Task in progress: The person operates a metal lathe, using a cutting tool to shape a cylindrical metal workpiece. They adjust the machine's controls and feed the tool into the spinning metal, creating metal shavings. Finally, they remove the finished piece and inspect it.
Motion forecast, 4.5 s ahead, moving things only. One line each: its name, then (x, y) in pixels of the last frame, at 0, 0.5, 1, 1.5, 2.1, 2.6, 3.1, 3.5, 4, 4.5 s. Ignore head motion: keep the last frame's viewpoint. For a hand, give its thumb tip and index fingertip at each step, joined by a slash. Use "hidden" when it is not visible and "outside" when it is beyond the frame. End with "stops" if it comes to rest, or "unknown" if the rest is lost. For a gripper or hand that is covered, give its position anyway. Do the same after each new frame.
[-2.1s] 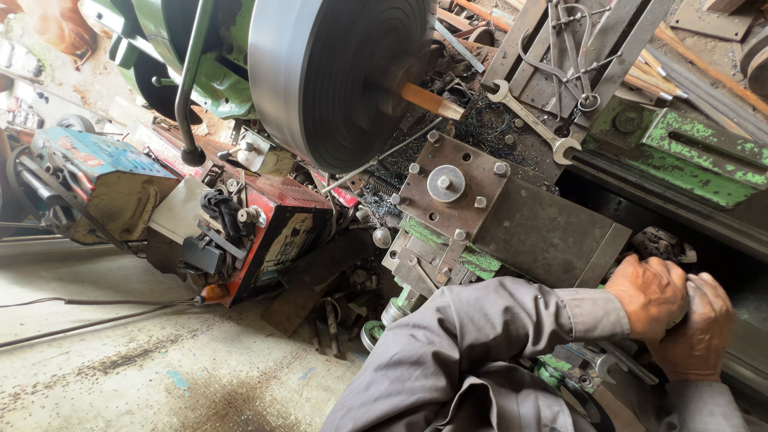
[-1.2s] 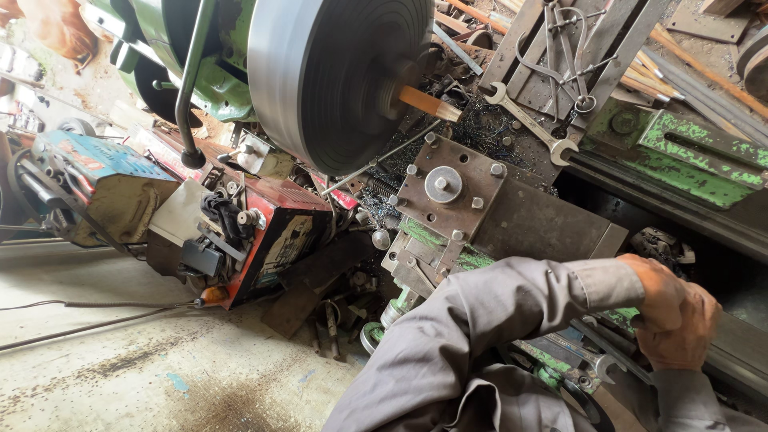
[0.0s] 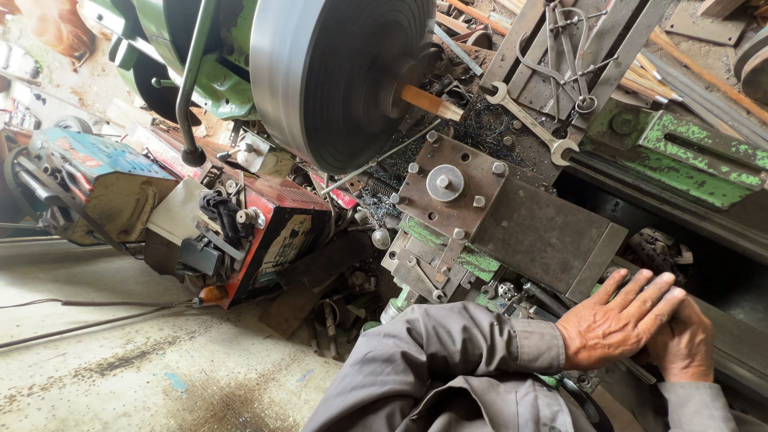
lathe compound slide crank handle: (659, 314) (662, 317) (666, 316) (669, 316) (669, 319) (669, 316) (674, 312) (678, 310) (679, 304) (671, 293)
left hand: (646, 329)/(677, 291) (649, 317)/(679, 286) (659, 309)/(680, 276) (656, 301)/(672, 266) (652, 306)/(659, 264) (657, 327)/(657, 260) (661, 318)/(660, 257) (653, 316)/(679, 268) (654, 310)/(683, 276) (660, 297)/(692, 284)
right hand: (653, 300)/(658, 304) (664, 299)/(661, 293) (669, 306)/(654, 293) (672, 301)/(655, 288) (661, 335)/(676, 285) (660, 325)/(668, 289) (666, 321)/(670, 292) (683, 312)/(674, 304) (674, 314)/(669, 304) (671, 312)/(657, 299)

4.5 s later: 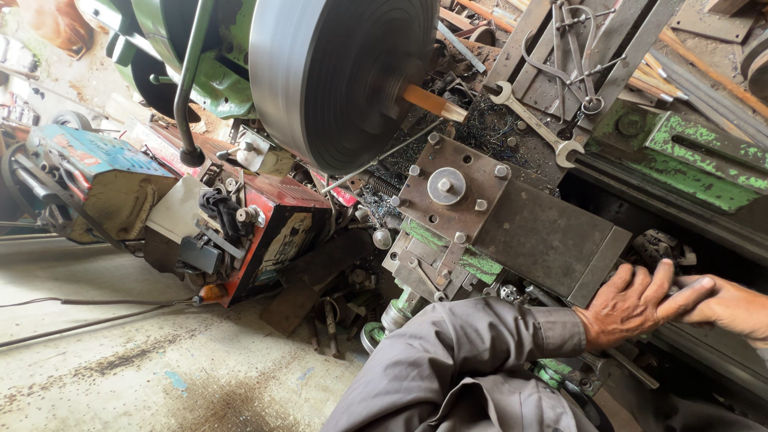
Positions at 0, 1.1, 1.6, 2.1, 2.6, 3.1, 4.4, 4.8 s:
lathe compound slide crank handle: (677, 295) (682, 293) (680, 306) (677, 306) (674, 305) (674, 305) (666, 316) (668, 316)
left hand: (666, 299)/(700, 286) (662, 296)/(673, 262) (655, 305)/(668, 262) (653, 318)/(658, 278) (657, 324)/(655, 261) (656, 315)/(660, 279) (653, 321)/(681, 285) (660, 309)/(685, 274)
right hand: (676, 313)/(662, 300) (682, 292)/(668, 273) (682, 290)/(695, 282) (652, 301)/(682, 282) (632, 298)/(674, 276) (638, 300)/(669, 275) (662, 295)/(660, 287) (672, 307)/(660, 292)

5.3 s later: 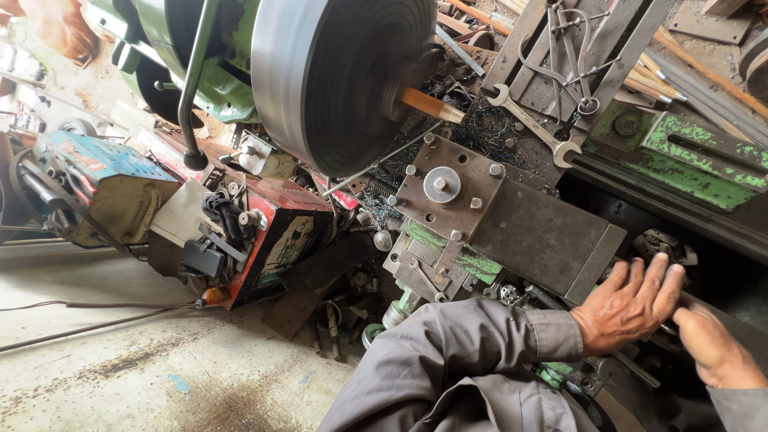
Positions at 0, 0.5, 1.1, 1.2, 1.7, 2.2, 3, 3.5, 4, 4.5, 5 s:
lathe compound slide crank handle: (671, 317) (673, 319) (669, 317) (668, 316) (674, 315) (673, 315) (677, 297) (675, 294) (677, 291) (672, 302) (666, 303)
left hand: (660, 306)/(677, 265) (654, 307)/(666, 260) (647, 329)/(650, 280) (649, 329)/(652, 279) (658, 322)/(656, 261) (650, 327)/(675, 281) (656, 308)/(681, 279) (657, 298)/(681, 266) (658, 294)/(669, 256) (647, 304)/(659, 255) (645, 317)/(647, 279)
right hand: (669, 304)/(652, 289) (660, 317)/(669, 295) (647, 326)/(667, 290) (646, 322)/(663, 289) (657, 322)/(669, 288) (673, 308)/(666, 286) (668, 308)/(662, 300) (666, 306)/(663, 301) (679, 292)/(664, 274) (643, 308)/(681, 276) (634, 299)/(667, 273)

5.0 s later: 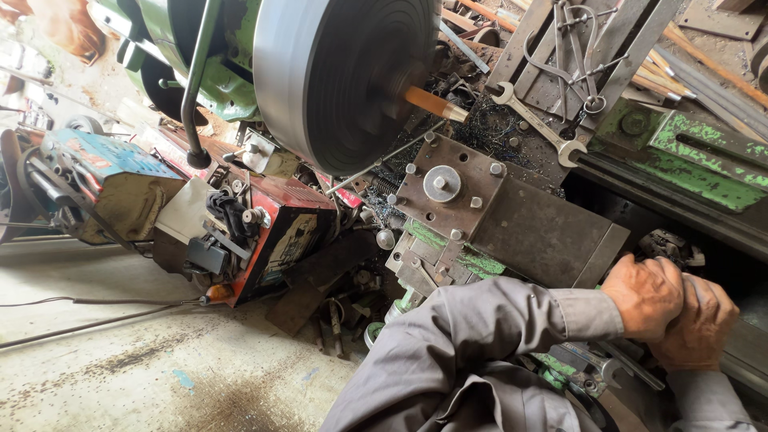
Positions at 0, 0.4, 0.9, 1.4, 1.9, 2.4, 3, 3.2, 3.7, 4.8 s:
lathe compound slide crank handle: (677, 307) (674, 308) (675, 313) (668, 319) (671, 319) (673, 320) (670, 326) (669, 326) (670, 324) (677, 318)
left hand: (655, 321)/(657, 282) (660, 321)/(655, 286) (660, 308)/(662, 267) (656, 328)/(685, 289) (663, 312)/(689, 279) (663, 310)/(683, 267) (658, 308)/(671, 258) (654, 310)/(666, 260) (652, 325)/(666, 260) (651, 333)/(679, 292)
right hand: (643, 302)/(678, 276) (633, 298)/(660, 272) (638, 304)/(669, 278) (651, 307)/(661, 295) (670, 306)/(671, 296) (674, 306)/(660, 294) (646, 344)/(679, 299) (642, 334)/(672, 297) (643, 327)/(671, 294) (688, 324)/(675, 283)

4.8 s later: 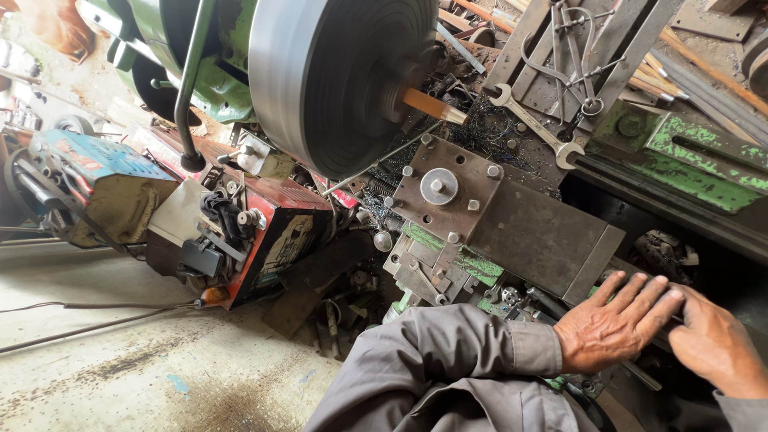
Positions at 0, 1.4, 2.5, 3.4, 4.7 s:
lathe compound slide crank handle: (672, 317) (678, 302) (674, 299) (664, 311) (664, 317)
left hand: (646, 334)/(674, 292) (655, 305)/(676, 270) (648, 311)/(653, 279) (644, 313)/(661, 267) (648, 308)/(670, 263)
right hand: (683, 323)/(669, 282) (670, 308)/(662, 302) (645, 298)/(669, 273) (637, 306)/(662, 285) (665, 306)/(653, 310)

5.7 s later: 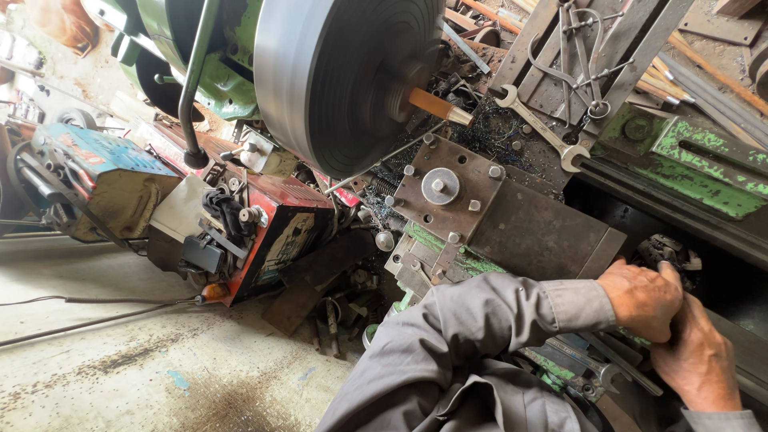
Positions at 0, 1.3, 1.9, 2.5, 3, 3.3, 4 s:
lathe compound slide crank handle: (671, 319) (686, 302) (680, 294) (675, 306) (665, 312) (658, 316) (665, 318)
left hand: (656, 329)/(661, 263) (661, 306)/(689, 269) (651, 305)/(662, 259) (650, 326)/(650, 281) (644, 311)/(664, 265) (641, 324)/(679, 285) (646, 310)/(668, 267)
right hand: (662, 333)/(672, 296) (668, 308)/(669, 308) (682, 277)/(685, 262) (624, 308)/(663, 273) (636, 307)/(660, 288) (634, 312)/(653, 301) (665, 311)/(668, 307)

